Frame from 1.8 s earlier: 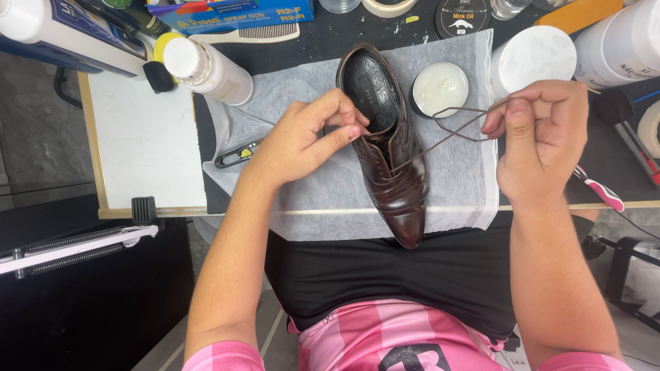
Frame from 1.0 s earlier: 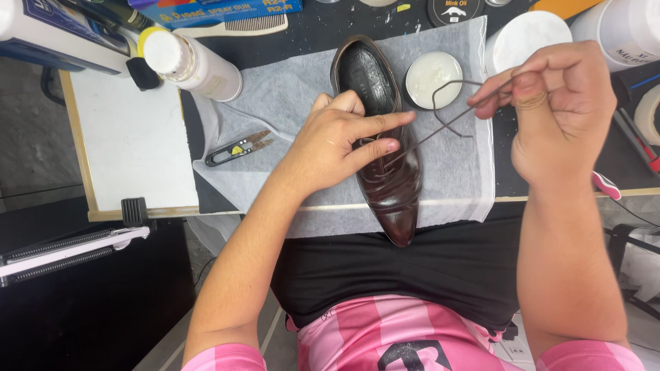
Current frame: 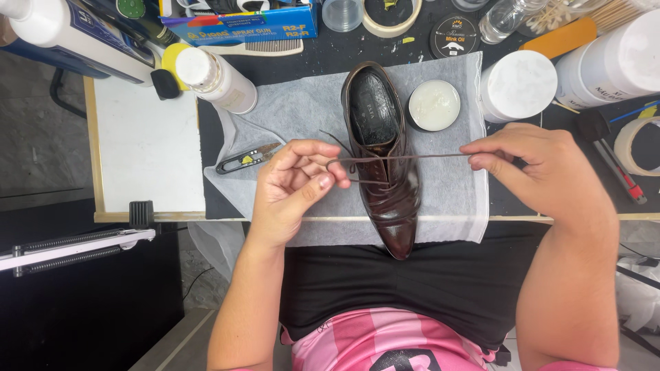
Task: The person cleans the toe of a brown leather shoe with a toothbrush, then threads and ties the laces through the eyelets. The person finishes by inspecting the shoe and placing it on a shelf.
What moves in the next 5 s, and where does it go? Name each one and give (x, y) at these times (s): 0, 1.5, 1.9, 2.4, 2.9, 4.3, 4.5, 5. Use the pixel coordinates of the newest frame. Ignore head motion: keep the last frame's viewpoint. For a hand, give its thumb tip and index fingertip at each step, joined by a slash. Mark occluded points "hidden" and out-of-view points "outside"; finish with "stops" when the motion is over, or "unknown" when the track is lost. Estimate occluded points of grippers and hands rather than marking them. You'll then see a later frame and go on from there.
brown leather shoe: (384, 160) (384, 160) (366, 194) (362, 188) (379, 169) stops
brown shoelace: (392, 158) (365, 156) (377, 155) (359, 155) (380, 169) (381, 188) (380, 190) (376, 190)
left hand: (331, 176)/(334, 152) (212, 84)/(221, 60) (375, 147)/(373, 138) (360, 116)/(359, 108) (368, 131)/(367, 125) (369, 154)/(371, 147) (361, 153)/(368, 146) (378, 149)/(375, 137)
right hand: (475, 162)/(469, 147) (408, 156)/(397, 135) (383, 175)/(378, 147) (374, 167)/(365, 158) (402, 154)/(382, 126) (402, 144)/(398, 129) (399, 146)/(395, 130) (399, 144)/(393, 126)

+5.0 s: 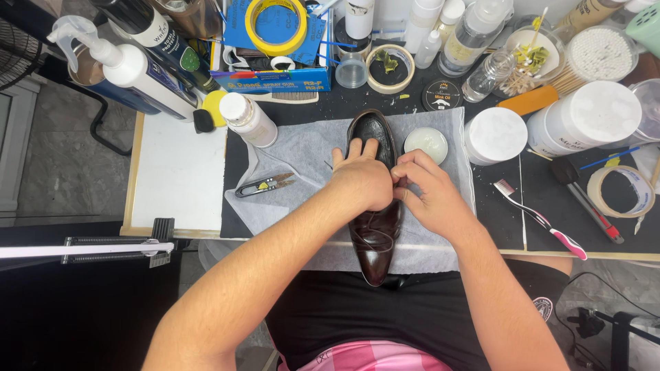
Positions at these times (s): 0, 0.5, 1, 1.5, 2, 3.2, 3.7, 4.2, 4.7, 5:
brown leather shoe: (376, 211) (375, 200) (376, 210) (375, 207) (366, 204) (377, 190) (376, 196) (375, 198) (380, 200) (373, 186)
brown shoelace: (377, 233) (366, 223) (363, 228) (362, 227) (365, 218) (453, 220) (452, 220) (442, 217) (428, 213) (415, 209)
left hand: (380, 197)/(378, 188) (369, 195)/(367, 189) (371, 192)/(370, 183) (365, 193)/(368, 184) (363, 186)/(368, 182) (378, 166)/(373, 177) (386, 191)/(378, 180) (388, 191)/(375, 184) (401, 186)/(388, 171) (396, 250)/(390, 231)
right hand: (397, 193)/(393, 178) (392, 192)/(392, 176) (394, 193)/(389, 177) (392, 192)/(395, 174) (377, 210)/(383, 207) (636, 223)/(626, 249) (637, 235)/(639, 263) unknown

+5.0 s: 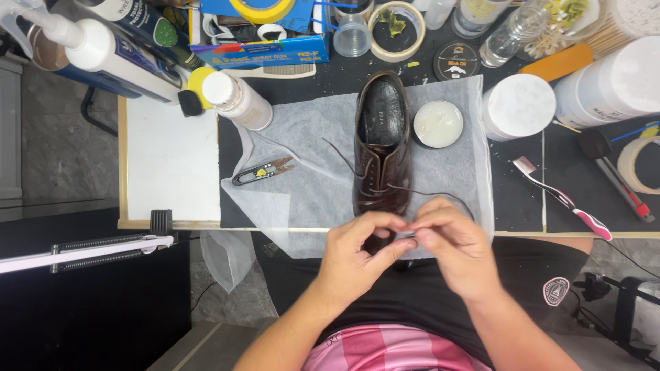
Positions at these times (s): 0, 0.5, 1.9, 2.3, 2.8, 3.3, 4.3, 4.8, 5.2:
brown leather shoe: (382, 165) (382, 165) (371, 172) (375, 172) (380, 170) (387, 169) (386, 179) stops
brown shoelace: (428, 194) (372, 190) (367, 190) (390, 169) (465, 165) (395, 182) (413, 158) (399, 151) (360, 163)
left hand: (406, 241)/(399, 220) (366, 197)/(359, 194) (365, 192)/(363, 166) (363, 175)/(366, 164) (367, 173)/(372, 167) (384, 176)/(385, 150) (397, 163)/(392, 133) (395, 163)/(404, 127) (252, 117)/(255, 110)
right hand: (424, 233)/(420, 228) (393, 185)/(389, 156) (377, 196)/(376, 184) (464, 116)/(455, 119) (649, 96)/(645, 94) (403, 199)/(412, 178) (435, 160)/(430, 155) (409, 153)/(419, 126) (410, 155)/(406, 136)

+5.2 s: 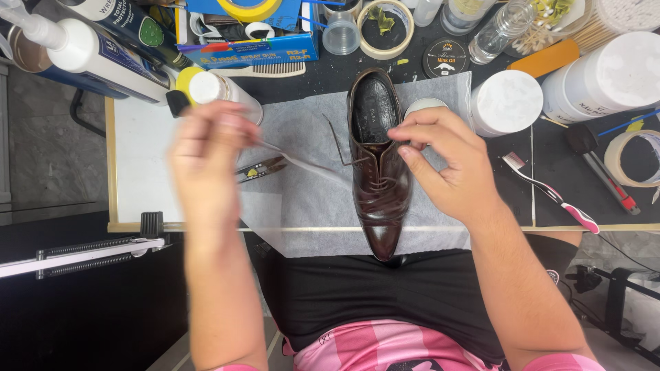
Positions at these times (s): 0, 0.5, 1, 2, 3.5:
brown leather shoe: (381, 165) (378, 170) (382, 169) (388, 176) (381, 176)
brown shoelace: (351, 163) (374, 178) (381, 181) (383, 198) (377, 186)
left hand: (240, 119)/(243, 112) (364, 153)/(361, 149) (380, 157)/(377, 153) (375, 181)/(379, 178) (376, 173)/(377, 158)
right hand: (401, 153)/(396, 134) (393, 172)/(384, 158) (395, 177)/(391, 158) (400, 166)/(397, 158) (392, 171)/(391, 157)

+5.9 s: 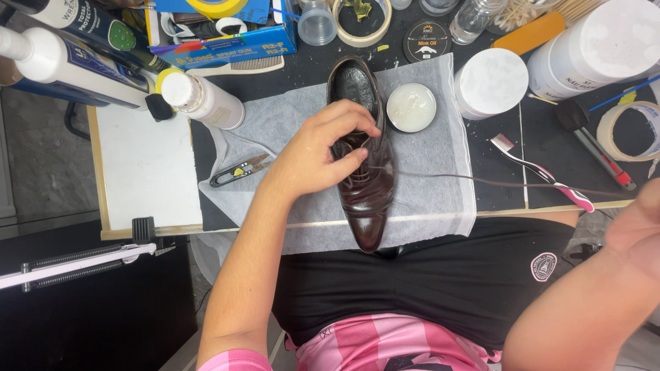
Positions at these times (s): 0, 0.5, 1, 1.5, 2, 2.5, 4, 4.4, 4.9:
brown shoelace: (443, 175) (387, 180) (359, 180) (358, 188) (353, 179) (357, 183) (380, 193) stops
left hand: (365, 153)/(373, 135) (373, 215)/(363, 198) (351, 185)/(345, 187) (354, 176)/(345, 155) (356, 175)/(348, 153) (356, 177)/(353, 151) (371, 166)/(369, 160) stops
right hand: outside (395, 209)/(387, 208) (377, 171)/(371, 146) (367, 176)/(362, 154) (363, 177)/(362, 163) (362, 172)/(363, 164) (388, 163)/(385, 152) stops

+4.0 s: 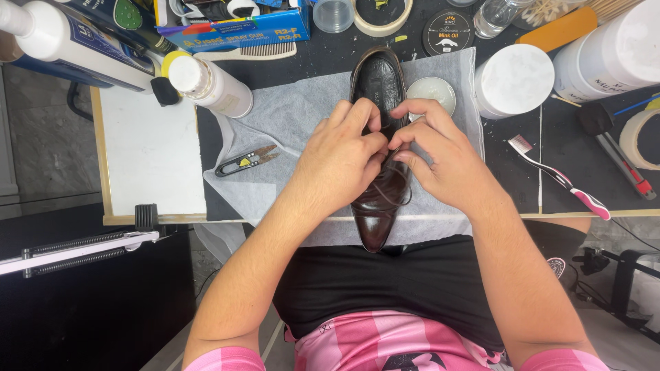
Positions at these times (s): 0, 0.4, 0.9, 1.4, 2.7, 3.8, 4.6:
brown shoelace: (390, 188) (392, 187) (392, 188) (382, 174) (450, 167) (381, 171) (374, 175)
left hand: (381, 160)/(380, 153) (376, 158)/(375, 155) (379, 156)/(379, 153) (375, 150)/(375, 155) (376, 142)/(374, 148) (373, 180)/(374, 170) (370, 171)/(358, 166)
right hand: (399, 158)/(397, 146) (401, 156)/(397, 145) (396, 155)/(396, 143) (389, 173)/(398, 159) outside (388, 183)/(395, 159) (390, 165)/(382, 142)

